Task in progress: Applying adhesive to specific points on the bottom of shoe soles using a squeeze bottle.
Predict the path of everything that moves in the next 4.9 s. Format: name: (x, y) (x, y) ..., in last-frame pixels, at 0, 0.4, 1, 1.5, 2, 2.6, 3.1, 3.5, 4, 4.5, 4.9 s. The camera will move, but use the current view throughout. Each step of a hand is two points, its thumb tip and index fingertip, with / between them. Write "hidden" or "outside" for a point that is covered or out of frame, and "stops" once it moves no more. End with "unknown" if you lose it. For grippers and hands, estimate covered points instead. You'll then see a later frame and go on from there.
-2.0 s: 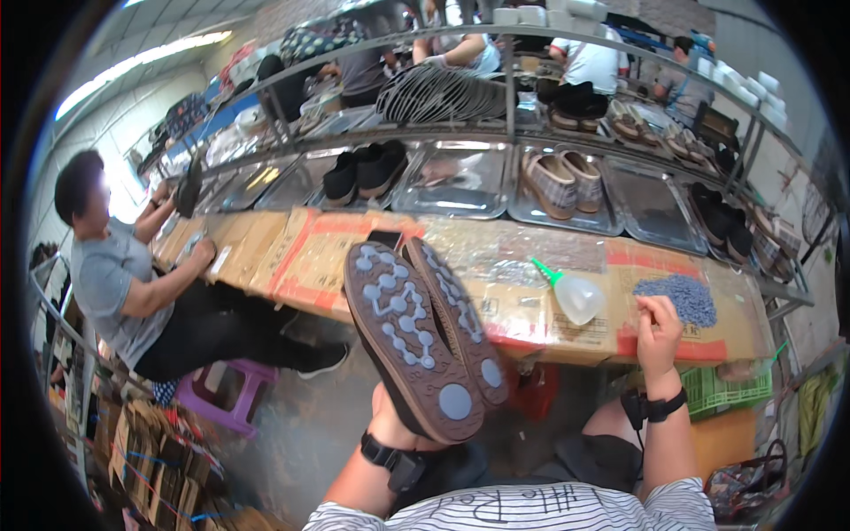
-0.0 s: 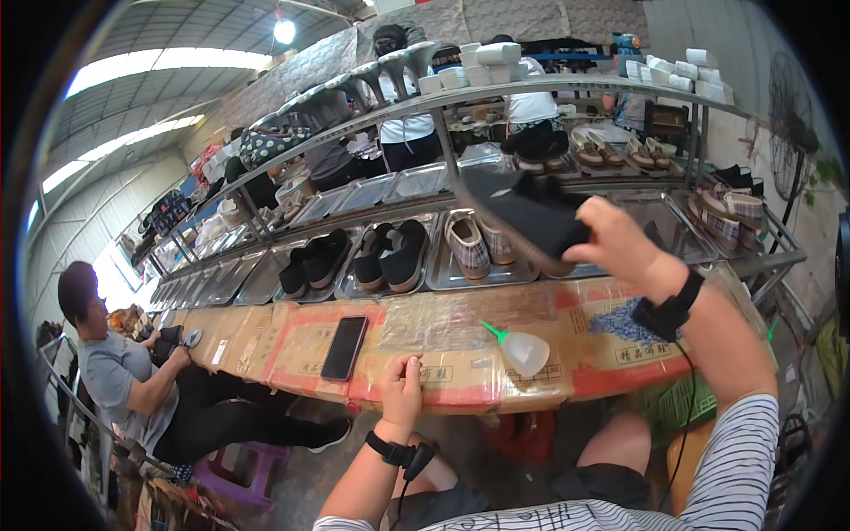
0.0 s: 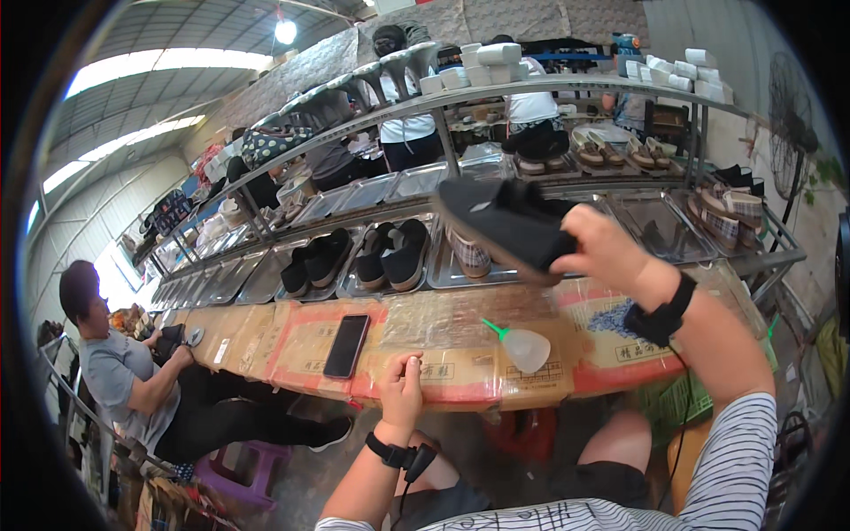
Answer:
clear squeeze bottle with green nozzle: (523, 348) (523, 348) (528, 346) (537, 345) (519, 418) (610, 319) (606, 331) (584, 329) (576, 338) stops
pair of black slip-on shoes: (511, 228) (430, 382) (397, 404) (375, 423) (366, 422) (391, 411) (530, 235) (537, 246) stops
left hand: (414, 360)/(419, 358) (422, 394)/(418, 400) (390, 399)/(411, 380) (378, 414)/(405, 396) (372, 410)/(398, 393) (387, 391)/(415, 377) (496, 218)/(492, 210) (484, 329)/(489, 326) (452, 411)/(452, 391) (458, 415)/(456, 392) (459, 415)/(457, 393)
right hand: (557, 270)/(567, 235) (435, 450)/(443, 426) (530, 384)/(535, 360) (521, 372)/(544, 332) (493, 451)/(510, 396) (617, 323)/(605, 313) (624, 335)/(608, 322) (591, 339)/(600, 320) (567, 355)/(596, 326) stops

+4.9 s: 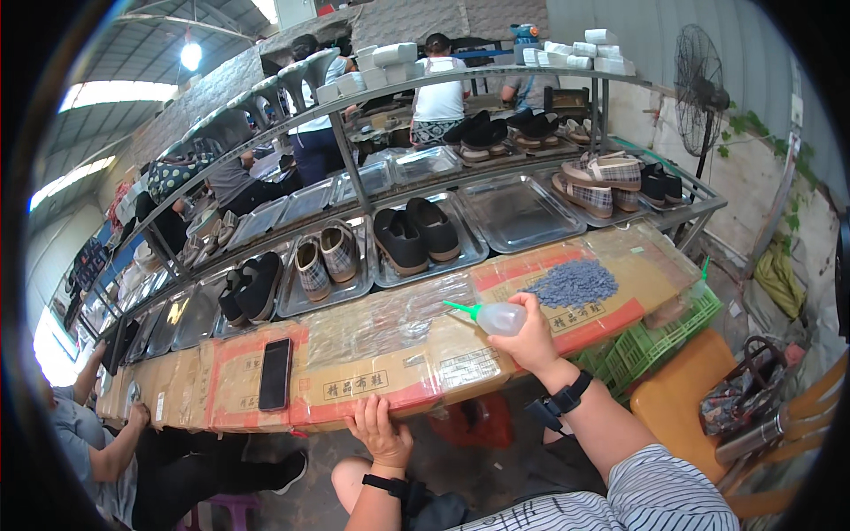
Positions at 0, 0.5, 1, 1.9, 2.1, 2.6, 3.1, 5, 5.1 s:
clear squeeze bottle with green nozzle: (498, 317) (502, 315) (503, 316) (513, 315) stops

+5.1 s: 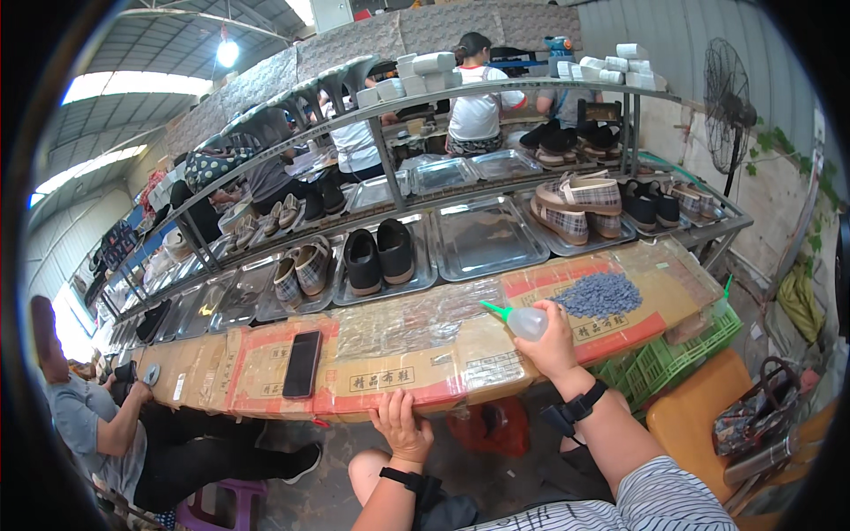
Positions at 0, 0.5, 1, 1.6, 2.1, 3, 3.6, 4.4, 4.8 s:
clear squeeze bottle with green nozzle: (525, 321) (525, 320) (529, 323) (531, 321) (530, 321) (534, 321) (551, 319) stops
pair of black slip-on shoes: (649, 204) (649, 204) (649, 204) (649, 204) (649, 204) (649, 204) (607, 208) (625, 179) (491, 364)
right hand: (519, 338)/(539, 306) (516, 338)/(539, 304) (535, 328)/(559, 297) (530, 331)/(553, 298) (525, 340)/(539, 304) (552, 311)/(561, 291) (623, 224)/(622, 202) (649, 162)/(660, 177) (504, 374)/(530, 362)

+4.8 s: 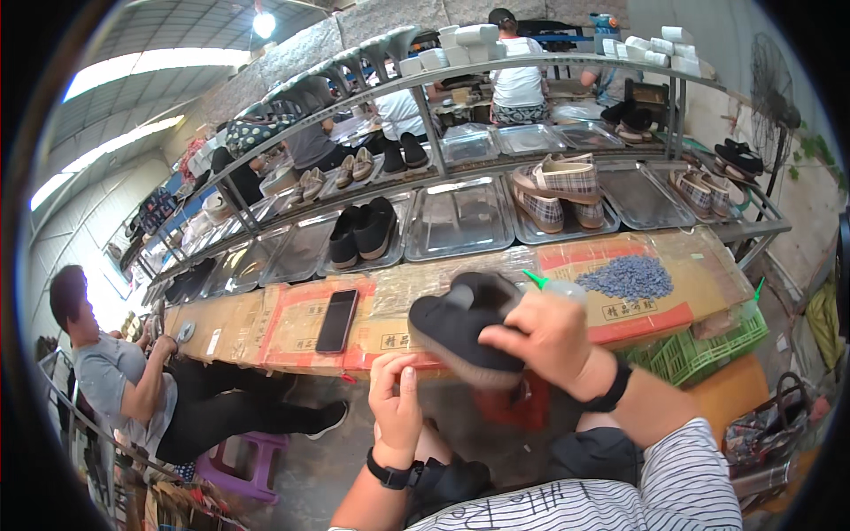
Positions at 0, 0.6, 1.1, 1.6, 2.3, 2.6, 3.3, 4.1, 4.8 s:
clear squeeze bottle with green nozzle: (560, 291) (560, 291) (566, 287) (566, 286) (573, 286) (571, 285) (574, 283) (576, 277) (576, 275)
pair of black slip-on shoes: (471, 329) (472, 351) (403, 375) (400, 367) (351, 223) stops
left hand: (409, 369)/(410, 356) (444, 376)/(443, 382) (411, 384)/(414, 359) (405, 379)/(414, 354) (439, 259)/(444, 250) (455, 357)/(459, 345) (475, 391)/(476, 361) stops
right hand: (488, 341)/(517, 333) (520, 381)/(524, 368) (563, 306)/(576, 269) (565, 305)/(580, 267) (570, 306)/(585, 269) (569, 304)/(583, 267) (574, 299)/(584, 263) (579, 293)/(589, 256) (580, 291)/(589, 254)

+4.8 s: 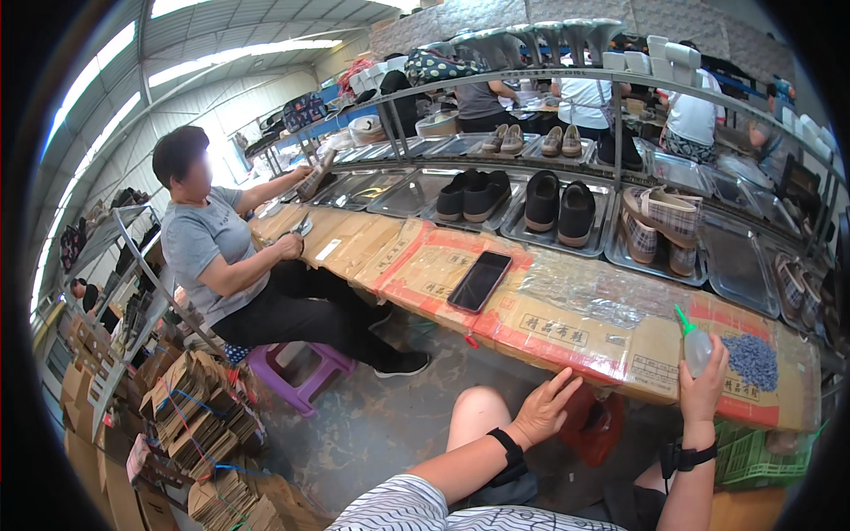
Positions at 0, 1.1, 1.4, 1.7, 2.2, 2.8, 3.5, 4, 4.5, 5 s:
pair of black slip-on shoes: (833, 281) (833, 281) (833, 281) (833, 281) (833, 281) (833, 281) (833, 281) (833, 281) (819, 271) (809, 266)
left hand: (560, 407)/(580, 379) (560, 408)/(577, 379) (560, 408)/(578, 380) (559, 407)/(577, 380) (559, 407)/(577, 379) (560, 407)/(578, 379) (557, 405)/(573, 378) (554, 407)/(570, 380) (548, 412)/(561, 387) (538, 410)/(552, 394)
right hand: (690, 365)/(714, 334) (687, 365)/(713, 334) (687, 365)/(713, 335) (686, 365)/(713, 334) (686, 364)/(713, 334) (686, 364)/(714, 334) (683, 362)/(719, 328) (748, 317)/(757, 305) (811, 278)/(822, 261) (801, 271)/(812, 262)

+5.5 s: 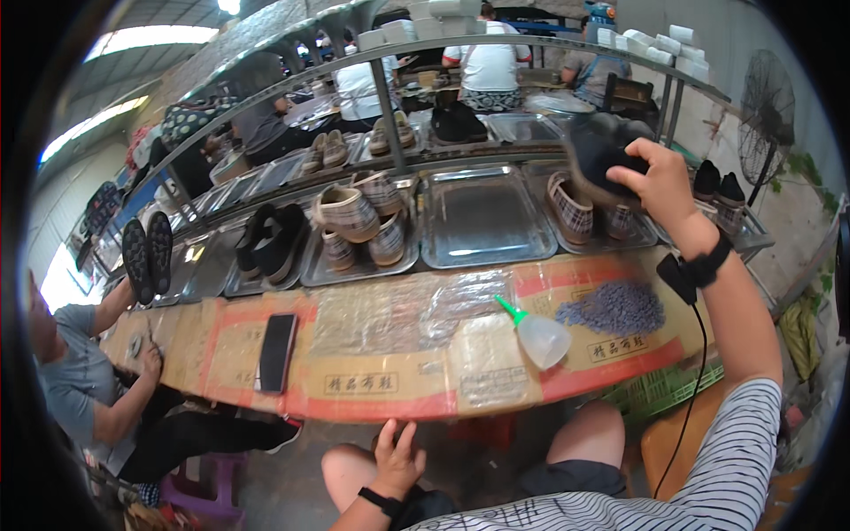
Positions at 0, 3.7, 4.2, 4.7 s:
clear squeeze bottle with green nozzle: (539, 339) (448, 479) (449, 466) (511, 348)
right hand: (613, 174)/(628, 157) (448, 505)/(450, 455) (451, 493)/(453, 430) (555, 353)/(563, 328)

